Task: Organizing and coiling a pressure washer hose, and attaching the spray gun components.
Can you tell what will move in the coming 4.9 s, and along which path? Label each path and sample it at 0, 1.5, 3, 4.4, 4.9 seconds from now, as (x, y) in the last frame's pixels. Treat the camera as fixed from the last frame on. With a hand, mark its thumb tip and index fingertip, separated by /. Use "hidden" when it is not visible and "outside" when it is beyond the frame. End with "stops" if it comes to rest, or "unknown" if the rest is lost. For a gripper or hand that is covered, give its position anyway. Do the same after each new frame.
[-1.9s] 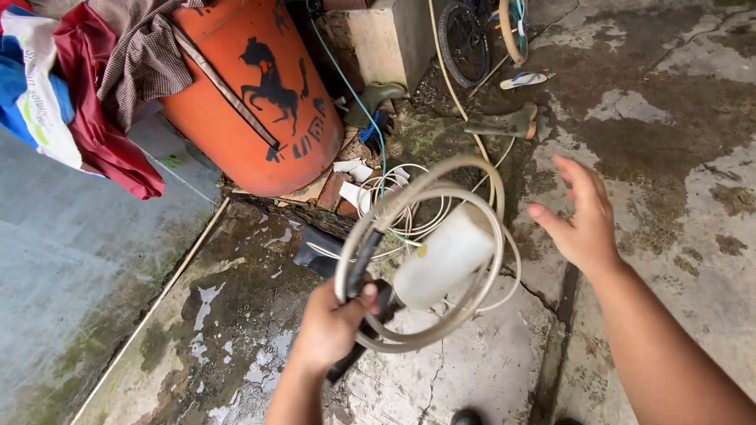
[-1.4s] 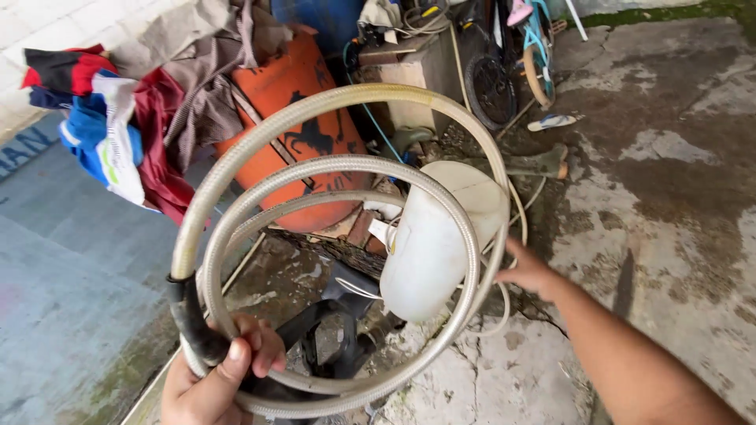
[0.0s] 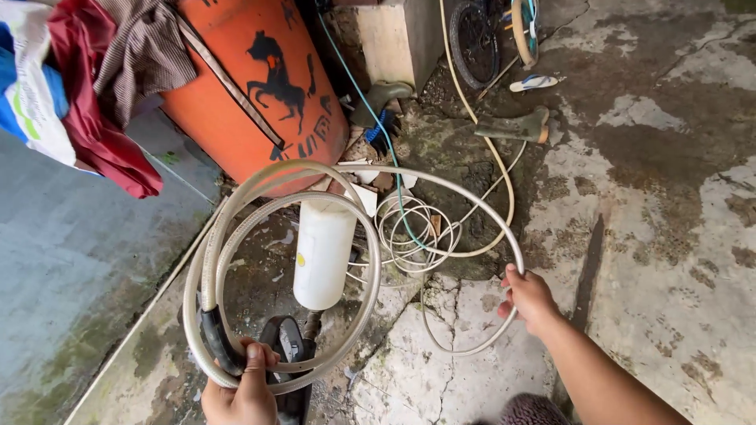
white coiled pressure washer hose: (319, 266) (383, 248) (387, 254) hidden (406, 248)
black spray gun with white foam bottle: (310, 301) (374, 240) (381, 260) hidden (384, 262)
thick beige water hose: (499, 159) (499, 159) (448, 193) (451, 193) (443, 189)
left hand: (254, 342)/(257, 342) (351, 286)/(355, 289) (359, 283)/(361, 284) unknown
right hand: (512, 267)/(504, 284) (452, 254)/(453, 249) (439, 261)/(435, 259) (457, 259)/(457, 264) (443, 262)/(448, 255)

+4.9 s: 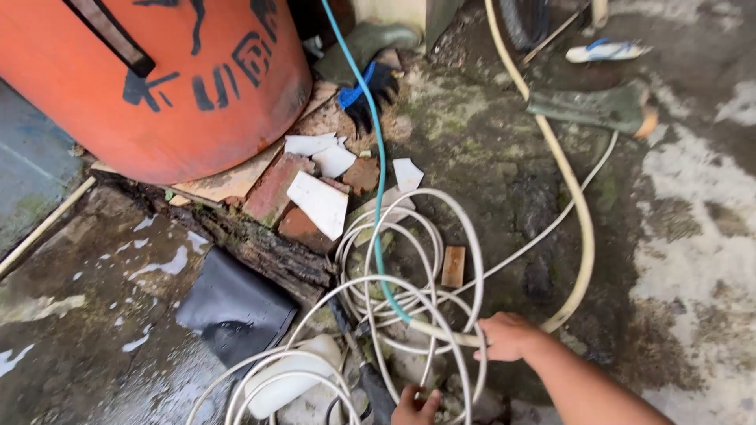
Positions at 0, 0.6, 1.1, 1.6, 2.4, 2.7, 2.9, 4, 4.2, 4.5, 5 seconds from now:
white coiled pressure washer hose: (390, 307) (392, 280) (374, 314) (372, 308) (383, 301) (378, 301) (379, 302) (369, 318) (369, 319) (371, 334) (380, 343)
teal garden hose: (382, 165) (382, 165) (388, 182) (363, 185) (392, 189) (397, 191) (398, 187) (377, 203) (368, 206) (336, 236) (336, 236)
thick beige water hose: (573, 189) (576, 168) (608, 204) (598, 200) (596, 219) (598, 211) (599, 213) (478, 169) stops
left hand: (437, 390)/(426, 395) (471, 352)/(442, 338) (448, 347)/(486, 319) (467, 355)/(458, 351) (475, 356)/(479, 357) (472, 362)/(472, 362) (474, 356)/(484, 352) (442, 364)/(451, 320) (458, 377)/(430, 347) (465, 404)/(432, 359) outside/(427, 386)
right hand: (474, 359)/(480, 339) (531, 350)/(539, 351) (578, 363)/(572, 365) (478, 372)/(492, 370) (500, 392)/(514, 383) (507, 356)/(508, 361) (512, 363)/(513, 372) (465, 331)/(460, 331) (431, 353)/(423, 360) (485, 285)/(485, 292) (451, 349)/(459, 360)

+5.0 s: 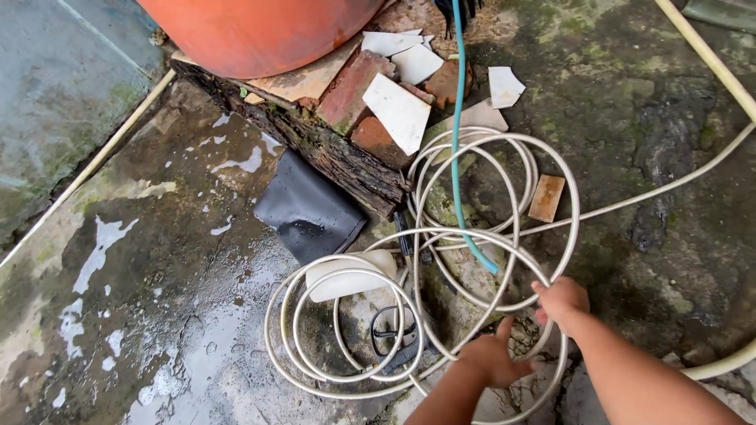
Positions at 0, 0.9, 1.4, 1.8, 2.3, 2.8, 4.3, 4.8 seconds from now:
white coiled pressure washer hose: (455, 266) (448, 274) (459, 256) (459, 252) (408, 271) (382, 269) (421, 274) (428, 273)
black spray gun with white foam bottle: (384, 301) (384, 301) (391, 295) (388, 290) (326, 292) (303, 285) (383, 236) (335, 238)
left hand: (541, 364)/(511, 314) (499, 395)/(485, 354) (433, 301)/(403, 301) (415, 306)/(390, 300) (352, 310)/(341, 308) (330, 306)/(327, 303) (407, 249)/(391, 231) (350, 254)/(338, 248)
right hand: (535, 283)/(541, 296) (514, 286)/(515, 285) (512, 310)/(509, 304) (493, 341)/(493, 327) (450, 312)/(444, 302) (430, 282)/(429, 282) (428, 262)/(441, 239) (526, 244)/(530, 236)

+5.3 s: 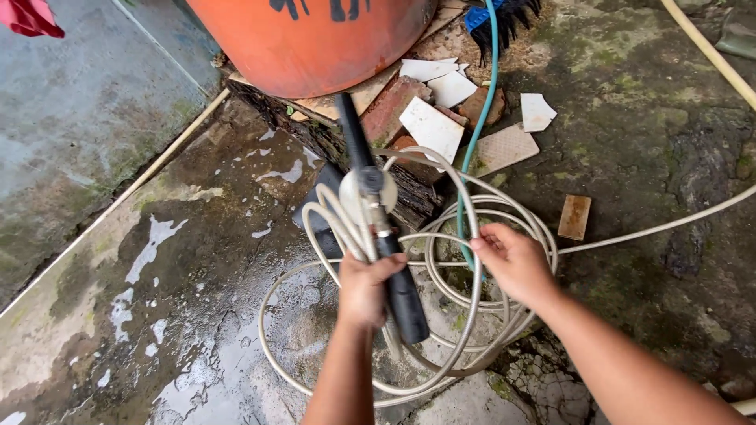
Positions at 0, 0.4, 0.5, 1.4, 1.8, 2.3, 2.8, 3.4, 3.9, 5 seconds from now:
white coiled pressure washer hose: (437, 277) (438, 285) (447, 281) (421, 276) (451, 289) (464, 273) (476, 266) (481, 279) (466, 287) (463, 270)
black spray gun with white foam bottle: (380, 224) (404, 226) (380, 223) (266, 234) (313, 256) (314, 273) (379, 331) (389, 344) (377, 351) (378, 320)
left hand: (413, 257)/(389, 237) (421, 257)/(404, 240) (400, 259)/(383, 242) (302, 253)/(286, 245) (307, 264)/(307, 255) (286, 282)/(290, 272) (351, 345)/(354, 333) (371, 361)/(376, 366) (357, 371)/(354, 404) (384, 349)/(350, 361)
right hand: (469, 246)/(472, 239) (501, 266)/(498, 225) (551, 264)/(540, 241) (510, 252)/(503, 235) (439, 398)/(422, 323) (468, 303)/(473, 298) (511, 355)/(502, 347) (533, 352)/(507, 338) (511, 355)/(492, 358) (480, 331)/(452, 327)

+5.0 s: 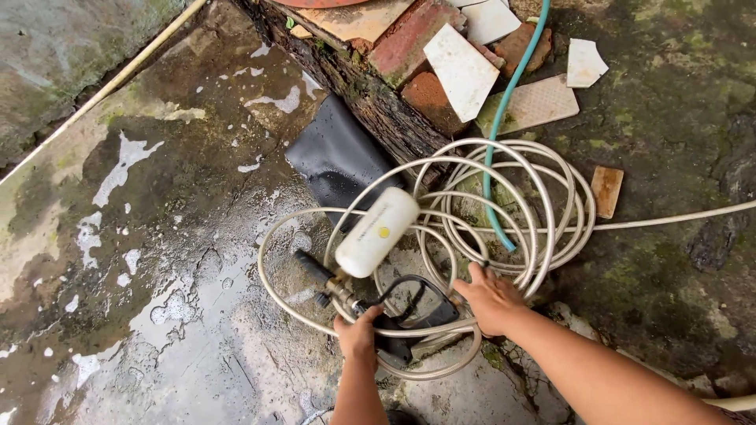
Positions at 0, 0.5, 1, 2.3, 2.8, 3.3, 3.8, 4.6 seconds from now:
white coiled pressure washer hose: (478, 236) (482, 238) (495, 223) (569, 331) hidden hidden hidden hidden
black spray gun with white foam bottle: (378, 277) (408, 276) (436, 249) (435, 318) hidden hidden hidden hidden
left hand: (382, 308)/(343, 315) (408, 312)/(393, 312) (434, 288)/(421, 283) (398, 395)/(377, 382) unknown
right hand: (490, 302)/(459, 294) (511, 326)/(460, 283) (538, 304)/(528, 307) outside unknown

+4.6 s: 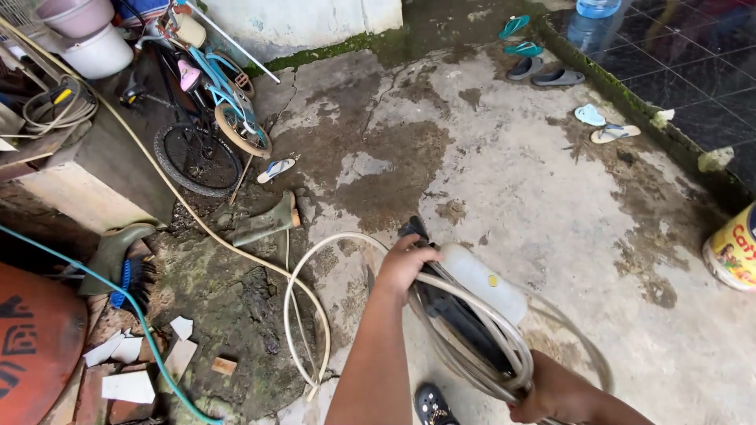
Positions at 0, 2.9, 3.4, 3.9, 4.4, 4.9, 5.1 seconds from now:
white coiled pressure washer hose: (472, 325) (469, 393) outside (387, 416) (372, 424) (408, 376) (397, 348)
black spray gun with white foam bottle: (467, 301) (441, 294) (453, 367) (396, 356) (360, 355) (416, 340) (404, 319)
left hand: (440, 257)/(420, 237) outside outside outside outside outside outside
right hand: (513, 417)/(487, 359) (503, 338)/(468, 338) (499, 407)/(463, 416) outside outside (488, 331)/(442, 339) (468, 277)/(464, 272)

